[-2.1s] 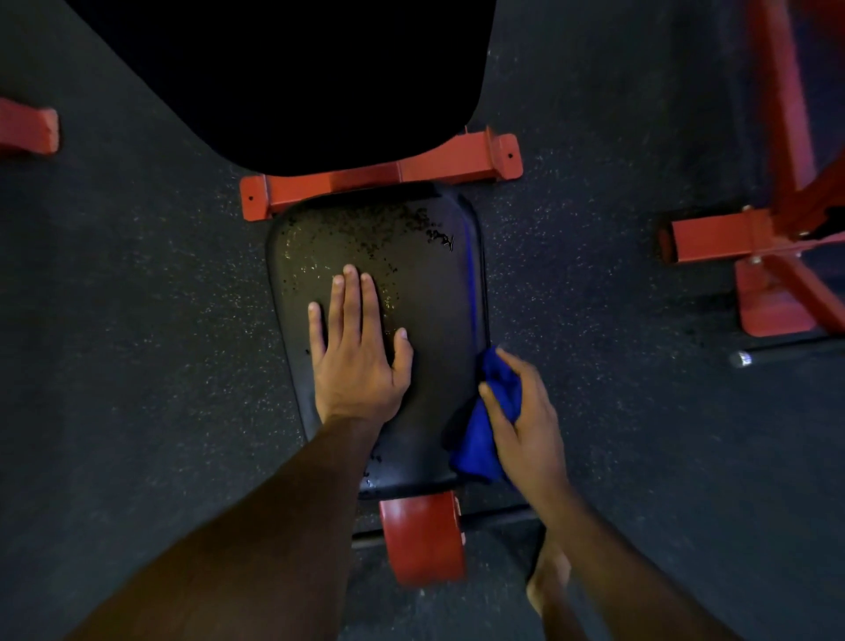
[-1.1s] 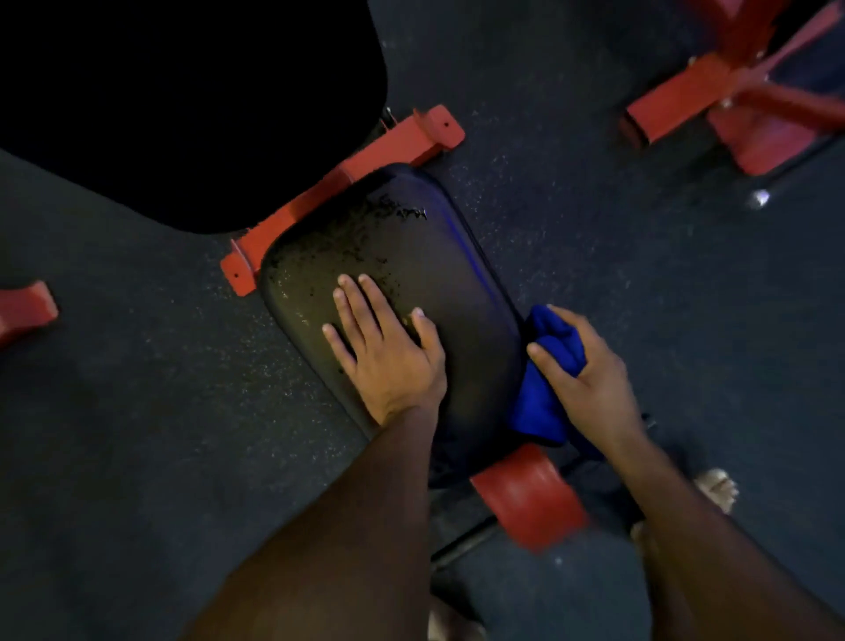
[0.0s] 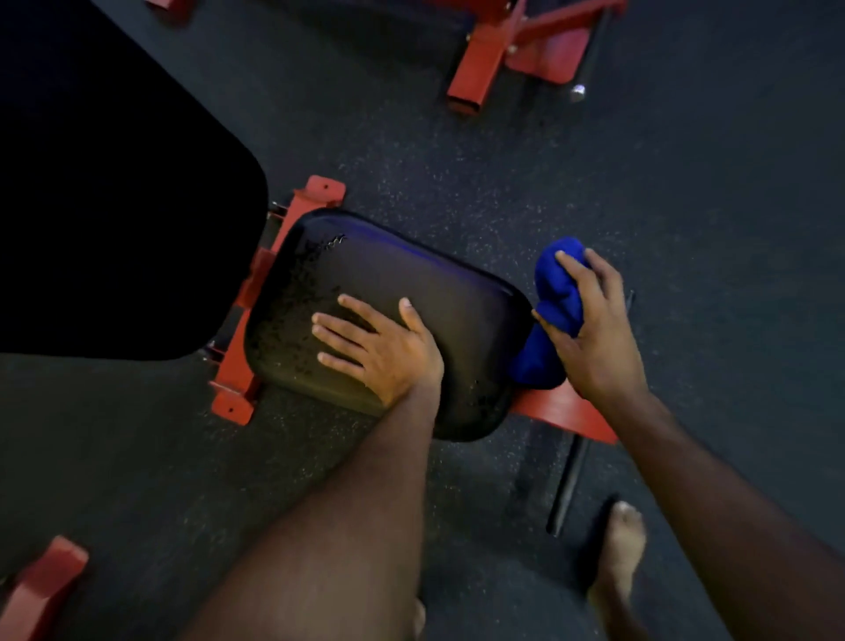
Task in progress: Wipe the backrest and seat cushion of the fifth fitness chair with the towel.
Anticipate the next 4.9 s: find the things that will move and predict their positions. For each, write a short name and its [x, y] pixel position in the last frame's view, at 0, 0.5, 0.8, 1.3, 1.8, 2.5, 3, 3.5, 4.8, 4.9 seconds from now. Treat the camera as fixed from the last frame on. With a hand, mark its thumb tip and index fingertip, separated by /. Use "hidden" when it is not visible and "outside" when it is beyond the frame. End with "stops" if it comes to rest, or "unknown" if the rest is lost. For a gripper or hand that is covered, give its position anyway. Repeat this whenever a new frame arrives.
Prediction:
blue microfiber towel: [552, 315] [514, 349] [485, 454] [519, 342] [530, 426] [522, 542] hidden hidden hidden outside
left hand: [403, 304]/[344, 298] [426, 331]/[398, 287] [427, 330]/[398, 285] [427, 330]/[398, 285] [424, 332]/[397, 285] [423, 345]/[402, 283] outside unknown
right hand: [540, 314]/[560, 258] [511, 330]/[531, 305] [480, 453]/[495, 407] [521, 333]/[534, 303] [520, 397]/[540, 366] [507, 513]/[525, 467] unknown

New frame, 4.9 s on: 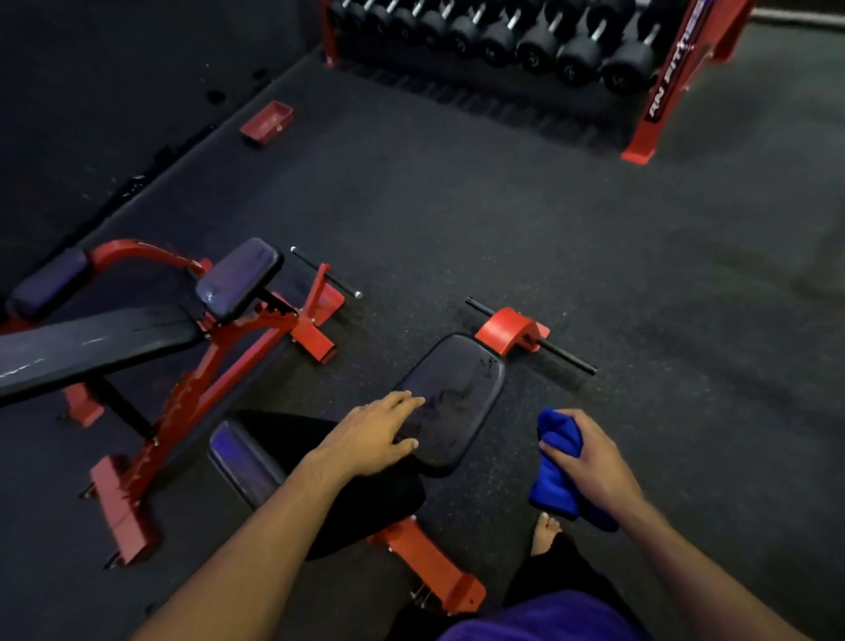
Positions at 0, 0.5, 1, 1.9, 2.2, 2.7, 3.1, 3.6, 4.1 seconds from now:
blue microfiber towel: [560, 465] [555, 475] [521, 402] [486, 402] [498, 373] [463, 442] [495, 384] [450, 465] [478, 440]
left hand: [417, 438]/[424, 392] [425, 403]/[435, 365] [461, 392]/[460, 365] stops
right hand: [540, 448]/[548, 421] [544, 457]/[552, 428] [513, 388]/[516, 372] [488, 391]/[499, 383] [497, 360]/[501, 353] [460, 437]/[475, 423] [492, 365]/[501, 359] [441, 462]/[464, 450] [475, 433]/[493, 420]

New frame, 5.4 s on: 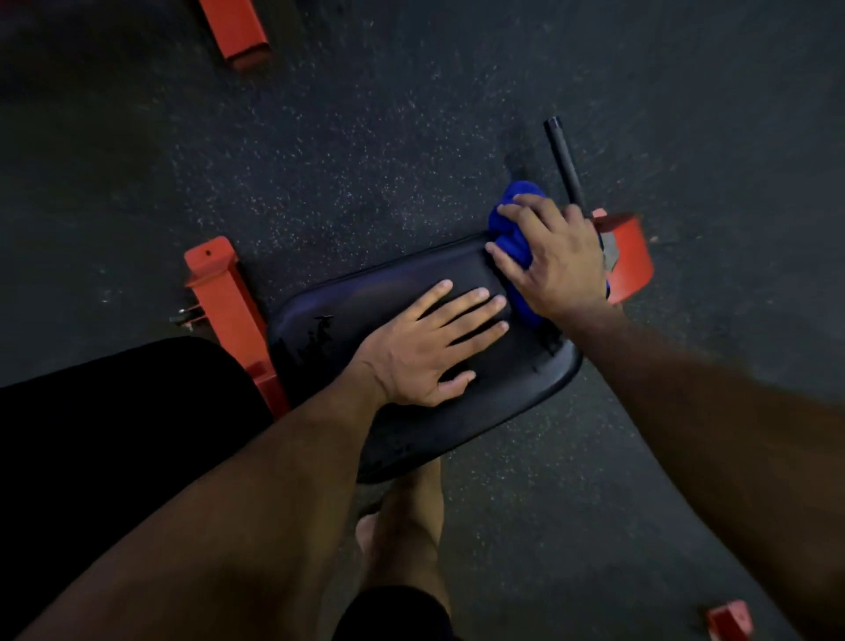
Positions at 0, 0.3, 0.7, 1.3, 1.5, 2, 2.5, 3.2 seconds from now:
blue microfiber towel: [522, 251] [518, 247] [513, 245] [367, 308] [305, 340] [315, 379] [309, 346] [344, 447]
left hand: [466, 366]/[494, 314] [468, 365]/[494, 314] [467, 360]/[494, 313] [277, 529]/[217, 475] [206, 613]/[110, 540] [209, 634]/[130, 546] outside/[127, 546] [210, 614]/[135, 532]
right hand: [494, 244]/[508, 211] [495, 241]/[507, 211] [497, 241]/[502, 213] [395, 327]/[325, 308] [306, 384]/[244, 378] [327, 466]/[286, 455] [311, 399]/[270, 421] [357, 486]/[322, 507]

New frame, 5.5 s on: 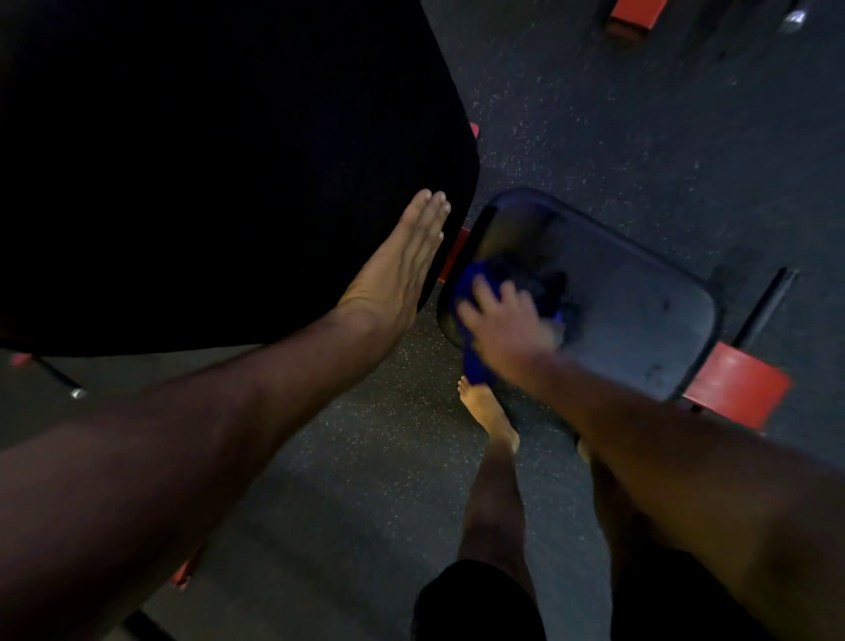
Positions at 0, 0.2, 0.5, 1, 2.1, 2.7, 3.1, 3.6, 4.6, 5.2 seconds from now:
blue microfiber towel: [491, 315] [488, 350] [546, 239] [667, 327] [660, 294] [727, 352] [661, 328] [654, 336] [648, 332] [533, 338]
right hand: [478, 341]/[458, 309] [481, 367]/[452, 341] [546, 244]/[542, 204] [669, 335]/[681, 296] [650, 299]/[615, 273] [740, 360]/[718, 320] [636, 339]/[662, 301] [649, 349]/[659, 305] [655, 353]/[661, 303] [519, 358]/[516, 315]

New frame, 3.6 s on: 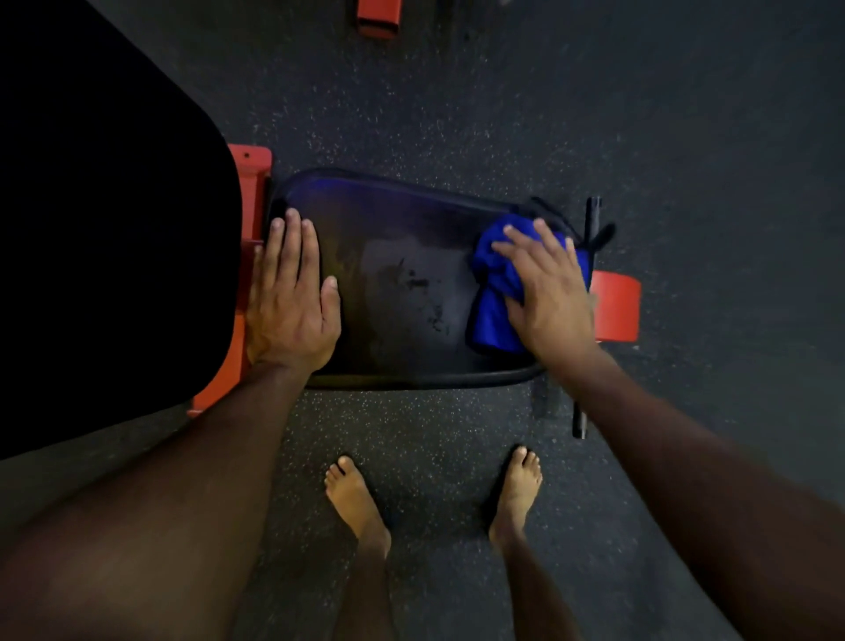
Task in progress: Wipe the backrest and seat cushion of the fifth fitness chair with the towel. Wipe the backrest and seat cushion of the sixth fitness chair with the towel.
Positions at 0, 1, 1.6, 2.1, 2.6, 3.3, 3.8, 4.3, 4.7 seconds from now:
blue microfiber towel: [512, 283] [503, 278] [390, 337] [401, 300] [424, 291] hidden hidden hidden hidden
left hand: [323, 279]/[295, 225] [327, 280]/[298, 226] [178, 290]/[178, 180] [189, 282]/[179, 172] [188, 269]/[166, 161] unknown
right hand: [514, 299]/[502, 248] [520, 298]/[501, 239] [386, 367]/[359, 317] [387, 341]/[372, 293] [401, 307]/[403, 260] unknown

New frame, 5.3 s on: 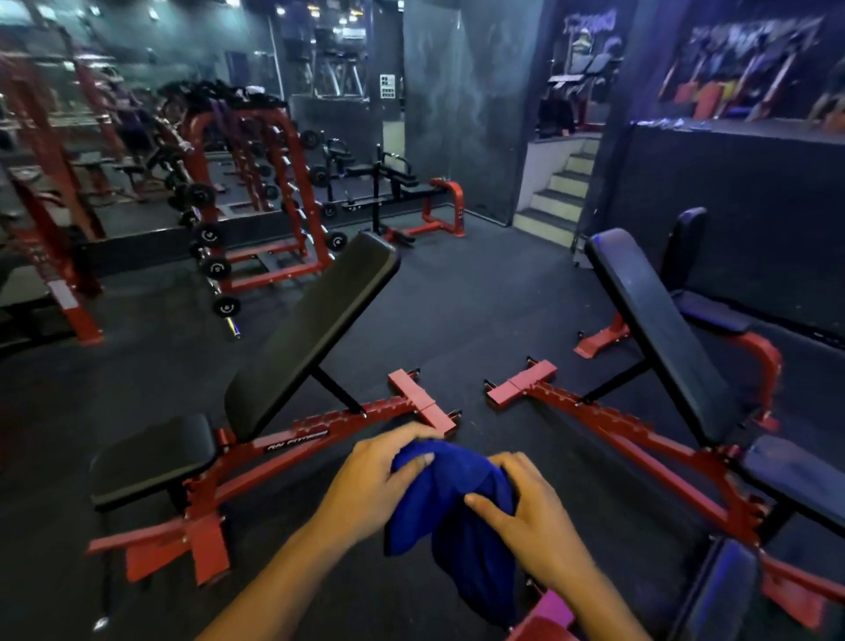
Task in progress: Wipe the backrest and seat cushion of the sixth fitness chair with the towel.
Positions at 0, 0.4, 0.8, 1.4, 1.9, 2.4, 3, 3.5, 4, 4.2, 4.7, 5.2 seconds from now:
blue microfiber towel: [452, 518] [470, 419] [459, 343] [502, 307] [565, 245] [592, 218] [637, 219] [636, 232] [620, 217] [619, 202] [618, 193] [621, 199]
left hand: [429, 445]/[443, 432] [471, 360]/[486, 355] [454, 334]/[458, 330] [486, 281]/[492, 272] [556, 232]/[557, 223] [586, 193]/[587, 193] [617, 201]/[616, 206] [629, 226]/[626, 236] [610, 204]/[613, 208] [605, 199]/[614, 191] [603, 186]/[612, 178] [604, 192]/[609, 188]
right hand: [469, 486]/[474, 475] [492, 407]/[487, 391] [503, 310]/[496, 310] [542, 281]/[544, 262] [605, 240]/[601, 225] [636, 196]/[632, 188] [664, 194]/[664, 193] [664, 210]/[661, 213] [638, 212]/[657, 200] [644, 199]/[660, 179] [642, 187]/[645, 175] [647, 200]/[637, 194]

